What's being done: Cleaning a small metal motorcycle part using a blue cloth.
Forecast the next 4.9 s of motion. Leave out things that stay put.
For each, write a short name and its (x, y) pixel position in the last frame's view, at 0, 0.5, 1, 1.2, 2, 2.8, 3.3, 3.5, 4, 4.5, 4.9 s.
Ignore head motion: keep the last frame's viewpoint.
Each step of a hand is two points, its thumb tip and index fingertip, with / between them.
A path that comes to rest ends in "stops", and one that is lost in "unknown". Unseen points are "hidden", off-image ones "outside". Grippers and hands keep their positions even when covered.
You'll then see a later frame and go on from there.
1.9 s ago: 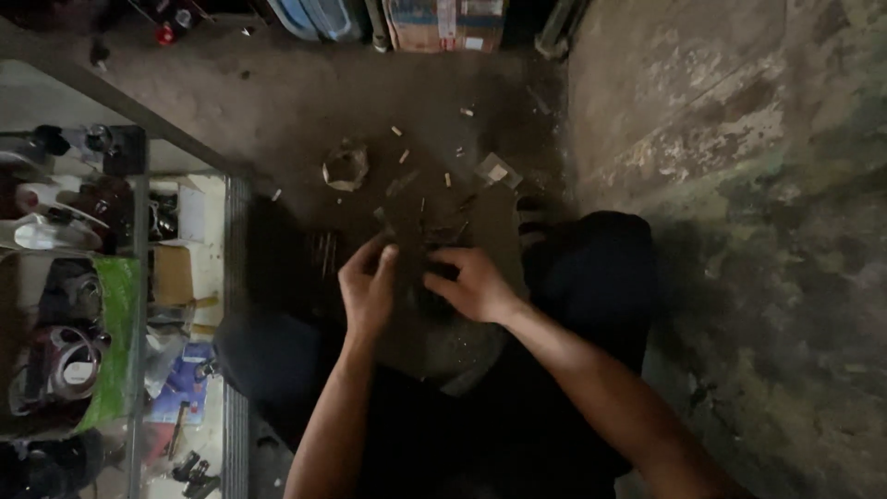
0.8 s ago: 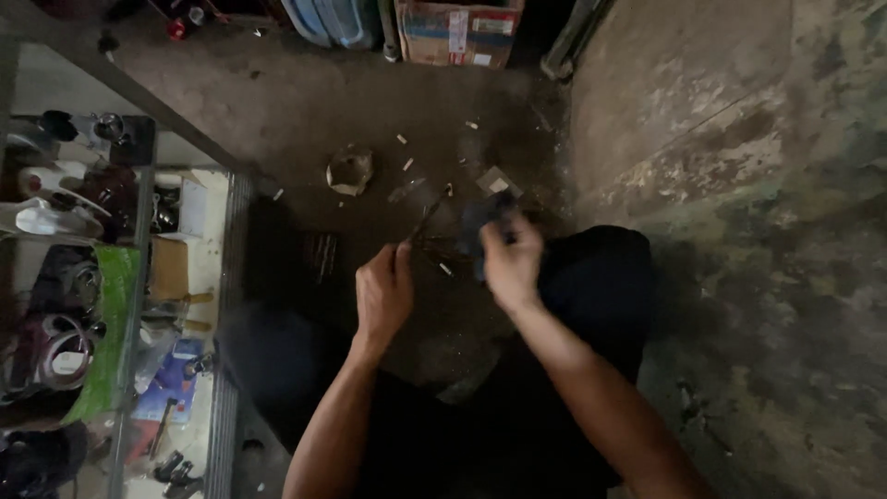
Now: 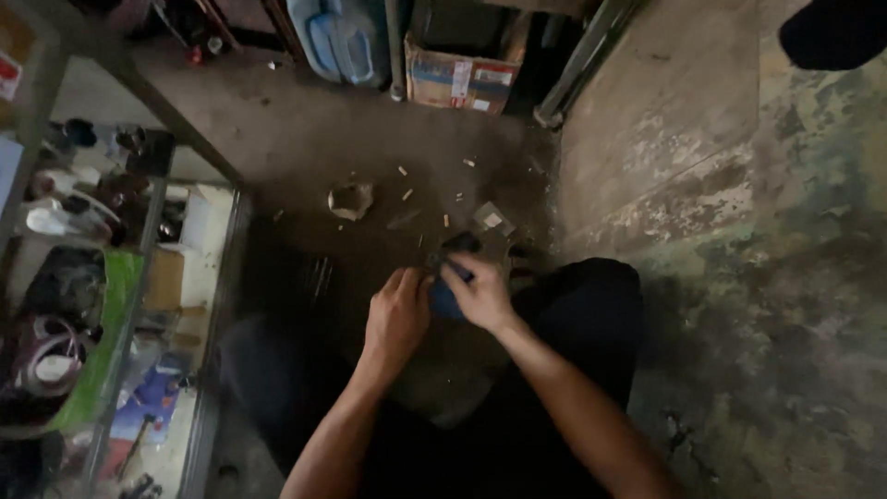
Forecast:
blue cloth: (448, 281) (460, 252) (438, 281) (436, 285) (442, 282) (455, 263) (444, 285) (444, 276) (458, 298) (463, 290) (449, 303)
thin metal motorcycle part: (431, 270) (430, 255) (421, 229) (424, 240) (413, 222) (395, 226) (431, 247) (422, 251) (430, 264) (426, 269) (414, 259)
left hand: (426, 281)/(417, 289) (416, 257)/(412, 247) (423, 231)/(425, 216) (422, 235)/(424, 222) (390, 202)/(390, 194) (368, 221)/(364, 211) (421, 247)/(414, 236) (420, 250)/(413, 243) (429, 271)/(427, 252) (430, 272)/(431, 258) (416, 258)/(416, 244)
right hand: (444, 267)/(445, 257) (470, 243)/(468, 236) (448, 243)/(438, 242) (442, 252)/(433, 258) (442, 250)/(442, 262) (455, 241)/(460, 226) (449, 238)/(447, 229) (447, 242)/(446, 237) (454, 252)/(441, 255) (464, 248)/(451, 252) (457, 264)/(446, 263)

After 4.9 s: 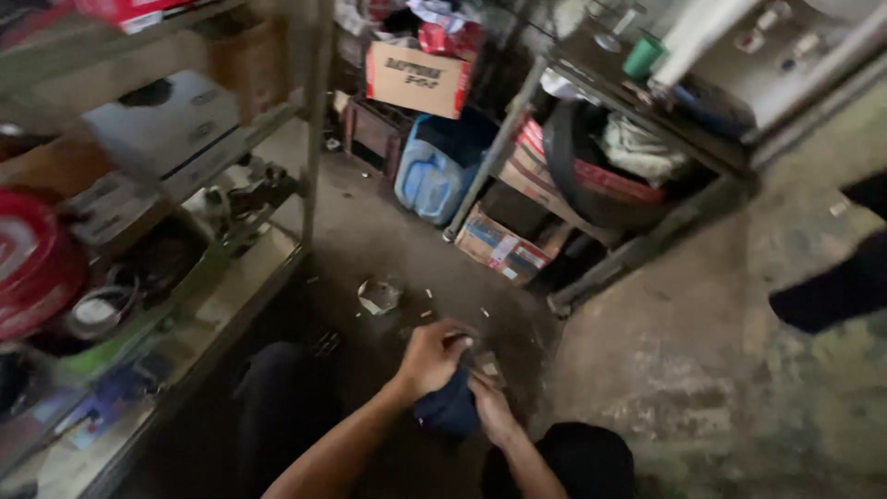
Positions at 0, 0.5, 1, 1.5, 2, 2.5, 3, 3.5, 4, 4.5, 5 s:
blue cloth: (449, 406) (455, 394) (445, 396) (440, 398) (446, 393) (468, 389) (488, 376) (477, 375) (482, 376) (468, 391) (463, 388)
thin metal motorcycle part: (464, 344) (470, 355) (447, 341) (444, 336) (463, 351) (492, 340) (480, 366) (471, 343) (470, 345) (461, 326) (475, 347)
left hand: (467, 344)/(471, 333) (467, 350)/(473, 334) (445, 320)/(444, 312) (451, 318)/(449, 312) (466, 340)/(466, 331) (477, 359)/(470, 343) (478, 370)/(473, 359) (470, 348)/(469, 340) (461, 339)/(454, 335) (456, 318)/(456, 317) (471, 344)/(471, 335)
right hand: (473, 374)/(461, 369) (478, 365)/(465, 364) (460, 374)/(450, 381) (450, 371)/(440, 371) (456, 366)/(447, 370) (488, 352)/(476, 347) (515, 348)/(503, 342) (509, 348)/(493, 341) (508, 347)/(490, 341) (475, 369)/(464, 356) (474, 362)/(464, 353)

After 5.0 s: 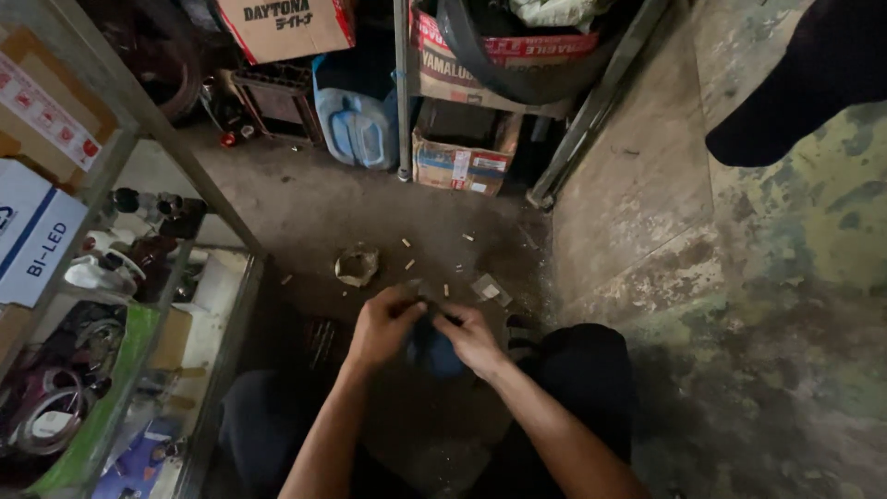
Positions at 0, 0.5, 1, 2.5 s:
thin metal motorcycle part: (427, 306) (408, 302) (432, 307) (403, 303)
left hand: (420, 306)/(420, 295) (396, 286)/(400, 285) (428, 306)/(425, 286) (389, 282)/(385, 280)
right hand: (435, 318)/(425, 313) (429, 335)/(419, 335) (443, 320)/(433, 325) (427, 331)/(422, 335)

